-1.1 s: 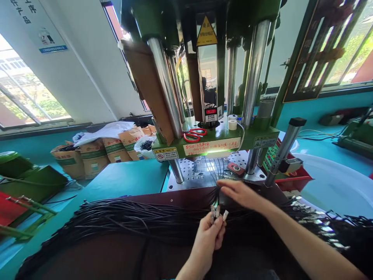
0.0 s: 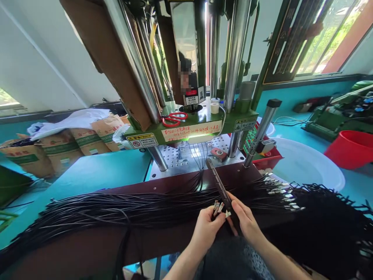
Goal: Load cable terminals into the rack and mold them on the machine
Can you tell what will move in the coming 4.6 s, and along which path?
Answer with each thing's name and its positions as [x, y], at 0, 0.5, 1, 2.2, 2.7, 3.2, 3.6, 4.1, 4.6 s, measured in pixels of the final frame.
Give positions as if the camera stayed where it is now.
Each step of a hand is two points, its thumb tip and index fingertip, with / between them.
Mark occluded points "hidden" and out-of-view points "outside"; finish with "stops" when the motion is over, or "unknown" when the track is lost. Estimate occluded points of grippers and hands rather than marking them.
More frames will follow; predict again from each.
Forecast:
metal terminal rack bar: [221, 191] [221, 192] [221, 193] [219, 199] [221, 198] [217, 200] [214, 201] [219, 199] [216, 198]
handful of black cables with terminals: [217, 211] [213, 209] [213, 208] [213, 210] [210, 207] stops
left hand: [226, 211]/[223, 219] [220, 205]/[218, 214] [221, 204]/[219, 214] [220, 206]/[215, 214] [203, 193]/[203, 201] [211, 197]/[207, 206] [208, 199]/[205, 208] [204, 195]/[200, 205] [206, 191]/[200, 202]
right hand: [231, 200]/[223, 191] [230, 202]/[223, 192] [230, 204]/[223, 194] [228, 207]/[220, 196] [230, 206]/[223, 195] [228, 209]/[220, 198] [224, 212]/[216, 199] [227, 209]/[219, 198] [224, 210]/[217, 198]

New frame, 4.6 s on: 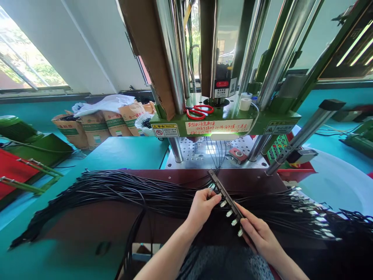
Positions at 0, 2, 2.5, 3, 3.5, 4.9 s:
metal terminal rack bar: [229, 201] [245, 194] stops
handful of black cables with terminals: [224, 208] [235, 198] stops
handful of black cables with terminals: [217, 157] [218, 165] [217, 164] [216, 165] [218, 168] [217, 164]
black plastic runner scrap: hidden hidden hidden [214, 148] outside hidden
left hand: [223, 194]/[216, 204] [225, 159]/[220, 157] [224, 158]/[219, 157] [224, 158]/[219, 157] [221, 161]/[220, 160] [225, 158]/[220, 158]

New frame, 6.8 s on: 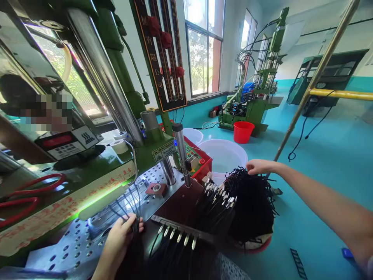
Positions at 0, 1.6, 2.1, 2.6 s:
handful of black cables with terminals: [134, 222] [127, 224] [129, 227] [122, 262]
left hand: [139, 215]/[137, 216] [130, 207]/[131, 208] [130, 207]/[136, 209] [137, 246]/[144, 262]

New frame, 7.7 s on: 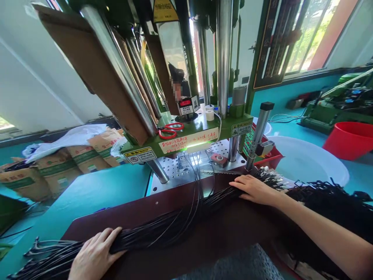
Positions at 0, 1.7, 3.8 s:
large bundle of black cables: [175, 220] [133, 235] [133, 235]
left hand: [122, 247]/[122, 230] [189, 159]/[190, 159] [179, 211]/[181, 218]
right hand: [241, 194]/[229, 184] [202, 155]/[202, 154] [205, 149]/[206, 147]

